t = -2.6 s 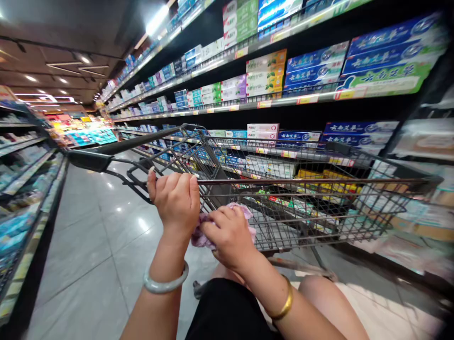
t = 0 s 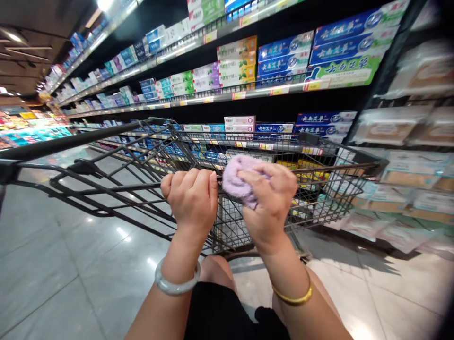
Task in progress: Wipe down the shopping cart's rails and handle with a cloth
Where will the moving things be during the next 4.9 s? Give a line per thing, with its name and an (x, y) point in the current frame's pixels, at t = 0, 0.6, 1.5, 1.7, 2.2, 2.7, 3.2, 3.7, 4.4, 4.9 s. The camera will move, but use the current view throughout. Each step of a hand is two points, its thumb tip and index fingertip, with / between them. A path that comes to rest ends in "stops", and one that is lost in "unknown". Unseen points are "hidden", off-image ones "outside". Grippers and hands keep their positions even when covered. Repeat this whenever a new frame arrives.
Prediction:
lilac cleaning cloth: (250, 179) (234, 186) (230, 190) (248, 183) (248, 191) (248, 197) (249, 203) (247, 207) (241, 219) (242, 232)
right hand: (250, 182)/(240, 175) (235, 191)/(226, 182) (230, 196)/(218, 188) (247, 188)/(239, 180) (236, 199)/(226, 196) (230, 205)/(222, 204) (232, 214)/(225, 211) (237, 216)/(229, 212) (225, 228)/(222, 226) (227, 241)/(226, 242)

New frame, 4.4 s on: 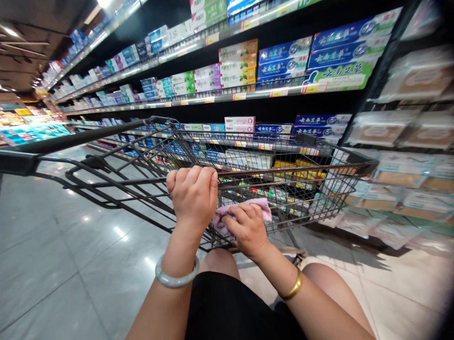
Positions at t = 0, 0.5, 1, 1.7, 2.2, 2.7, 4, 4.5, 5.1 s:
lilac cleaning cloth: (241, 213) (241, 226) (246, 222) (249, 218) (253, 212) (255, 193) (254, 171) (271, 170) (266, 180)
left hand: (216, 176)/(214, 177) (214, 175)/(213, 177) (213, 175)/(211, 177) (213, 174)/(210, 177) (214, 174)/(211, 177) (213, 174)/(212, 176) (218, 165)/(218, 167) (245, 173)/(239, 180) (232, 168)/(226, 178)
right hand: (226, 222)/(223, 220) (227, 235)/(226, 235) (234, 230)/(231, 231) (238, 224)/(235, 223) (244, 219)/(237, 216) (252, 200)/(241, 192) (254, 182)/(247, 164) (270, 178)/(266, 164) (259, 189)/(254, 178)

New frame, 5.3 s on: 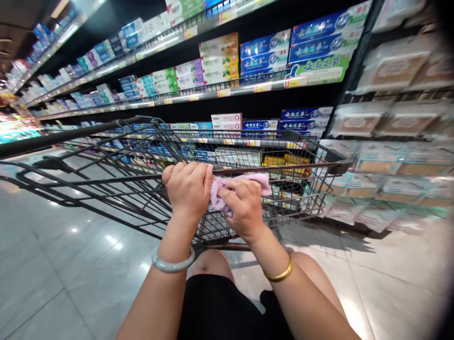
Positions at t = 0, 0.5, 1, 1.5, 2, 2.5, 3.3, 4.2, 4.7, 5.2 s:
lilac cleaning cloth: (238, 190) (245, 186) (249, 185) (254, 185) (247, 193) (243, 200) (240, 207) (258, 186) (262, 179) (265, 182)
left hand: (212, 168)/(207, 178) (211, 168)/(207, 178) (211, 169)/(206, 178) (208, 169)/(204, 179) (208, 169)/(203, 179) (205, 169)/(201, 178) (200, 170)/(196, 178) (195, 170)/(190, 178) (203, 164)/(206, 165) (230, 172)/(228, 172)
right hand: (227, 197)/(220, 191) (239, 194)/(230, 186) (244, 193)/(236, 184) (247, 194)/(239, 185) (239, 199)/(231, 193) (236, 205)/(228, 202) (227, 212)/(224, 211) (255, 191)/(247, 186) (261, 183)/(253, 176) (263, 187)/(254, 179)

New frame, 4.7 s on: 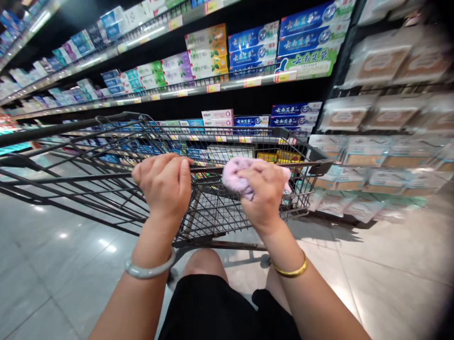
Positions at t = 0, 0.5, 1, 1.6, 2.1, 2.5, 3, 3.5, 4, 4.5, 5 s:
lilac cleaning cloth: (250, 177) (253, 179) (264, 179) (295, 173) (253, 192) (245, 203) (241, 199) (247, 201) (258, 195) (253, 201) (252, 201)
dark wire shopping cart: (181, 178) (182, 176) (181, 176) (181, 177) (182, 177) (178, 178) (170, 179) (174, 178) (171, 179) (169, 180) (172, 177)
left hand: (187, 162)/(192, 163) (217, 170)/(215, 170) (217, 170)/(216, 169) (218, 171)/(217, 170) (215, 171)/(214, 168) (199, 173)/(200, 171) (196, 170)/(196, 170) (203, 175)/(204, 175) (194, 175)/(196, 177) (193, 175)/(195, 178) (217, 176)/(223, 173)
right hand: (249, 180)/(240, 173) (251, 184)/(241, 177) (262, 186)/(254, 177) (293, 173)/(294, 165) (244, 202)/(235, 193) (234, 210)/(226, 207) (233, 207)/(223, 204) (240, 211)/(229, 206) (248, 204)/(239, 194) (240, 208)/(233, 202) (231, 207)/(225, 205)

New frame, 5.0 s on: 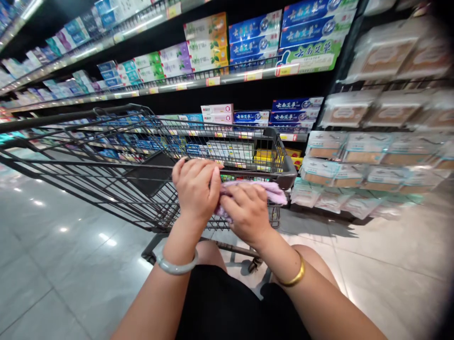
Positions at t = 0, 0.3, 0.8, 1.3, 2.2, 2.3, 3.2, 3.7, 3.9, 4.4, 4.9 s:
lilac cleaning cloth: (250, 195) (241, 202) (246, 201) (257, 192) (250, 198) (247, 203) (261, 186) (293, 178) (292, 175) (273, 179) (262, 178)
left hand: (215, 170)/(220, 168) (217, 172)/(219, 170) (214, 174)/(217, 171) (210, 175)/(212, 172) (199, 179)/(202, 176) (199, 182)/(200, 177) (243, 176)/(246, 170) (259, 183)/(249, 179) (255, 183)/(244, 181) (239, 183)/(229, 182) (226, 180)/(217, 181)
right hand: (229, 202)/(223, 199) (223, 210)/(218, 209) (231, 207)/(223, 205) (245, 200)/(236, 196) (239, 207)/(231, 206) (237, 211)/(229, 212) (261, 190)/(260, 182) (294, 175)/(296, 168) (296, 173)/(298, 165) (274, 182)/(273, 168) (263, 181)/(261, 168)

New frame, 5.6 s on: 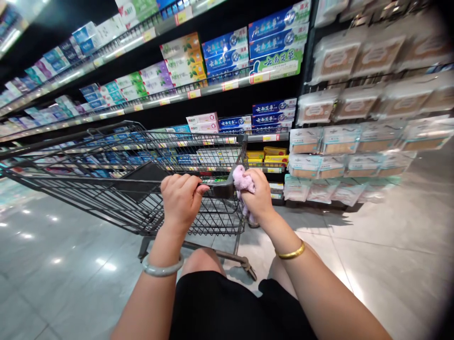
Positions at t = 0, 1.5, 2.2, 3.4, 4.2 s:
lilac cleaning cloth: (243, 187) (225, 204) (238, 191) (233, 177) (229, 177)
dark wire shopping cart: (150, 182) (151, 180) (153, 178) (159, 178) (147, 185)
left hand: (209, 185)/(201, 188) (202, 186)/(195, 188) (193, 190)/(189, 190) (221, 183)/(210, 196) (215, 191)/(204, 204)
right hand: (244, 189)/(240, 181) (213, 212)/(208, 213) (241, 195)/(235, 187) (234, 183)/(233, 172) (231, 181)/(229, 171)

